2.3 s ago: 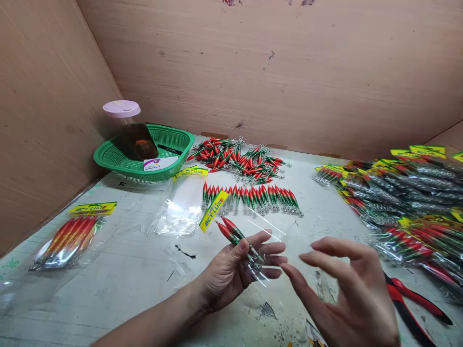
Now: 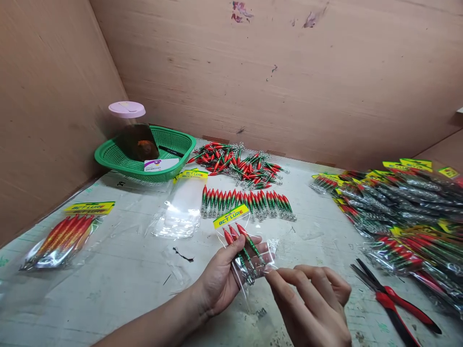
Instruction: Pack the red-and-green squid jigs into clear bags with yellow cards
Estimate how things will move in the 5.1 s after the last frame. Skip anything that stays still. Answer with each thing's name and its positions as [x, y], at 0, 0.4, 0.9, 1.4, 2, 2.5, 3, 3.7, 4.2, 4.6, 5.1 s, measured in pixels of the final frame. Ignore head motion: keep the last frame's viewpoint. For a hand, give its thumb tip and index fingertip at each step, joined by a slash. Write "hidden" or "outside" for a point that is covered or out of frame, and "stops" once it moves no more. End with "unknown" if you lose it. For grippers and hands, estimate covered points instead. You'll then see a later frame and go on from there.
red-and-green squid jig: [289, 205] [289, 205] [307, 211] [276, 271] [266, 259] [253, 241] [251, 243] [250, 241] [252, 243] [255, 250] [259, 254]
red-and-green squid jig: [284, 204] [284, 204] [284, 204] [284, 204] [284, 204] [284, 204] [284, 204] [322, 296] [277, 262] [279, 268] [271, 256]
left hand: [243, 236]/[259, 240] [248, 240]/[256, 239] [248, 239]/[255, 238] [249, 241]/[256, 239] [250, 240]/[255, 236] [251, 242]/[257, 238] [251, 242]/[258, 243] [250, 242]/[256, 241] [252, 244]/[257, 242] [250, 242]/[254, 239] [253, 245]/[259, 244]
right hand: [279, 287]/[266, 278] [307, 229]/[306, 227] [314, 229]/[313, 225] [295, 309]/[289, 300] [285, 296]/[277, 286] [285, 285]/[274, 277] [300, 219]/[299, 216] [379, 333]/[355, 308] [310, 303]/[293, 294] [311, 308]/[295, 304] [299, 307]/[284, 292]

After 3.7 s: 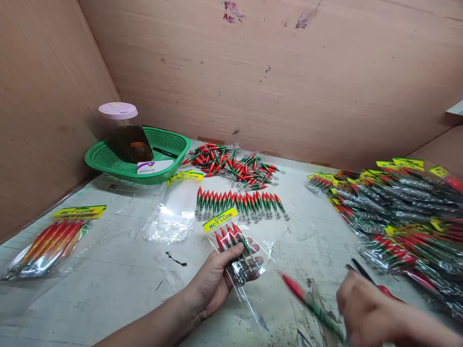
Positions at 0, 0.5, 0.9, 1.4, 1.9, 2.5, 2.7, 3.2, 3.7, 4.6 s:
clear bag with yellow card: [237, 254] [239, 255] [237, 256] [240, 258] [239, 258] [242, 259] [243, 260] [246, 266] [251, 270] [249, 266]
red-and-green squid jig: [226, 255] [228, 256] [226, 257] [230, 258] [229, 260] [232, 262] [232, 263] [234, 271] [240, 274] hidden
red-and-green squid jig: [232, 253] [233, 253] [233, 254] [236, 256] [235, 256] [238, 258] [238, 260] [240, 268] [246, 272] hidden
red-and-green squid jig: [238, 250] [239, 250] [239, 250] [242, 253] [241, 252] [244, 256] [244, 257] [246, 266] [251, 271] hidden
red-and-green squid jig: [245, 244] [246, 246] [250, 253] [253, 257] [250, 255] [251, 255] [251, 255] [253, 263] [259, 271] hidden
red-and-green squid jig: [311, 304] [269, 267] [270, 274] [263, 261] [259, 252] [261, 251] [259, 250] [261, 259] [268, 272] [266, 263]
left hand: [244, 245]/[250, 243] [246, 247]/[252, 245] [244, 245]/[248, 242] [247, 248]/[253, 247] [248, 248]/[254, 246] [248, 249]/[255, 251] [251, 252]/[257, 252] [259, 261]/[261, 261] [257, 330]/[265, 271] [258, 296]/[265, 273]
right hand: [372, 338]/[348, 313] [304, 308]/[286, 298] [304, 313]/[288, 309] [292, 312]/[278, 297] [290, 296]/[276, 291] [291, 287]/[280, 285] [290, 286]/[279, 284] [281, 290]/[273, 295] [271, 303]/[268, 313] [273, 295]/[269, 306]

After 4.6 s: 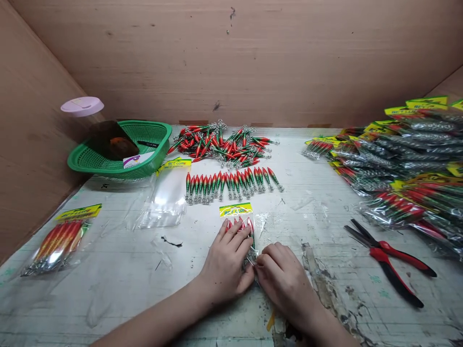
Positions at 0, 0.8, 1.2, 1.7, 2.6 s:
clear bag with yellow card: [239, 239] [238, 236] [239, 237] [238, 239] [240, 250]
red-and-green squid jig: hidden [227, 241] [230, 242] [229, 243] [229, 252]
red-and-green squid jig: hidden [232, 240] [235, 241] [234, 242] [234, 251]
red-and-green squid jig: hidden [238, 238] [240, 239] [239, 240] [240, 250]
red-and-green squid jig: hidden [244, 236] [245, 237] [244, 238] [246, 250]
red-and-green squid jig: [252, 235] [251, 233] [251, 234] [249, 236] [251, 249]
left hand: [248, 265]/[255, 244] [237, 269]/[246, 237] [234, 279]/[225, 252] [234, 276]/[220, 251] [217, 288]/[227, 296]
right hand: [262, 262]/[259, 272] [261, 264]/[260, 276] [241, 290]/[235, 295] [243, 290]/[246, 302] [274, 295]/[261, 298]

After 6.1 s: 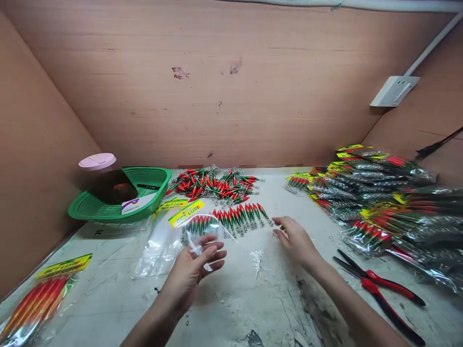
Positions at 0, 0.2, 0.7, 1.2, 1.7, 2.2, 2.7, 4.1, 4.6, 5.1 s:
clear bag with yellow card: [203, 237] [209, 245] [209, 250] [202, 260] [208, 263] [208, 261] [216, 261] [219, 276] [214, 269] [219, 270]
red-and-green squid jig: [265, 214] [264, 214] [247, 286] [231, 299] [234, 276] [246, 259] [224, 264] [213, 272] [209, 265] [211, 269]
red-and-green squid jig: [258, 214] [258, 214] [258, 214] [258, 214] [258, 214] [258, 214] [258, 214] [258, 214] [261, 212] [239, 289]
left hand: [221, 245]/[215, 240] [221, 248]/[213, 245] [222, 252]/[217, 252] [214, 246]/[222, 251] [217, 249]/[227, 254] [218, 249]/[228, 251] [217, 252]/[231, 246] [215, 254]/[231, 252] [209, 249]/[222, 242] [213, 251]/[230, 249]
right hand: [267, 230]/[266, 230] [268, 222]/[269, 222] [264, 323]/[252, 324] [257, 320]/[243, 325] [268, 303]/[248, 294] [273, 279]/[264, 262] [251, 274]/[242, 268] [242, 299]/[226, 297] [258, 223]/[261, 222] [242, 329]/[239, 319]

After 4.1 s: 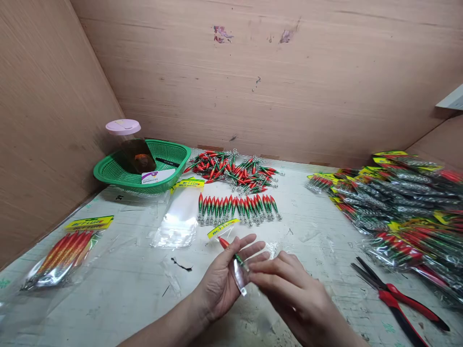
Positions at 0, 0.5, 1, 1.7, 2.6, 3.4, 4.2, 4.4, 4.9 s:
red-and-green squid jig: [234, 254] [226, 246] [230, 250] [232, 253] [234, 254] [233, 262] [233, 255] [230, 257] [227, 251]
red-and-green squid jig: [274, 206] [280, 204] [261, 276] [252, 251] [248, 245] [241, 257] [240, 250] [237, 251] [234, 247]
left hand: [237, 237]/[252, 238] [230, 231]/[244, 227] [236, 234]/[254, 236] [233, 232]/[260, 240] [238, 240]/[266, 243] [246, 252]/[268, 249] [241, 240]/[256, 236] [239, 238]/[253, 235] [236, 234]/[250, 232]
right hand: [271, 287]/[256, 281] [280, 215]/[282, 214] [276, 317]/[270, 305] [295, 298]/[274, 291] [291, 284]/[271, 280] [292, 282]/[283, 279] [274, 276]/[270, 278] [283, 238]/[283, 237] [275, 221]/[278, 219]

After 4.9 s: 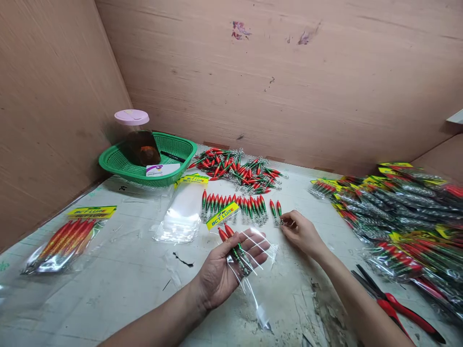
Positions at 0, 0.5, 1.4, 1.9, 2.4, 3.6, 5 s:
red-and-green squid jig: [279, 211] [300, 308] [246, 245] [244, 246] [245, 246] [241, 245] [241, 245]
red-and-green squid jig: [273, 210] [273, 210] [273, 210] [273, 211] hidden [248, 240] [248, 242]
red-and-green squid jig: [263, 206] [263, 206] [263, 206] [263, 206] [263, 206] [265, 208] [279, 282]
left hand: [242, 234]/[255, 232] [238, 231]/[254, 231] [241, 235]/[256, 236] [246, 241]/[253, 235] [249, 243]/[257, 238] [245, 239]/[249, 230] [244, 238]/[250, 232]
right hand: [279, 223]/[281, 222] [327, 320]/[325, 311] [291, 258]/[289, 255] [278, 226]/[275, 225] unknown

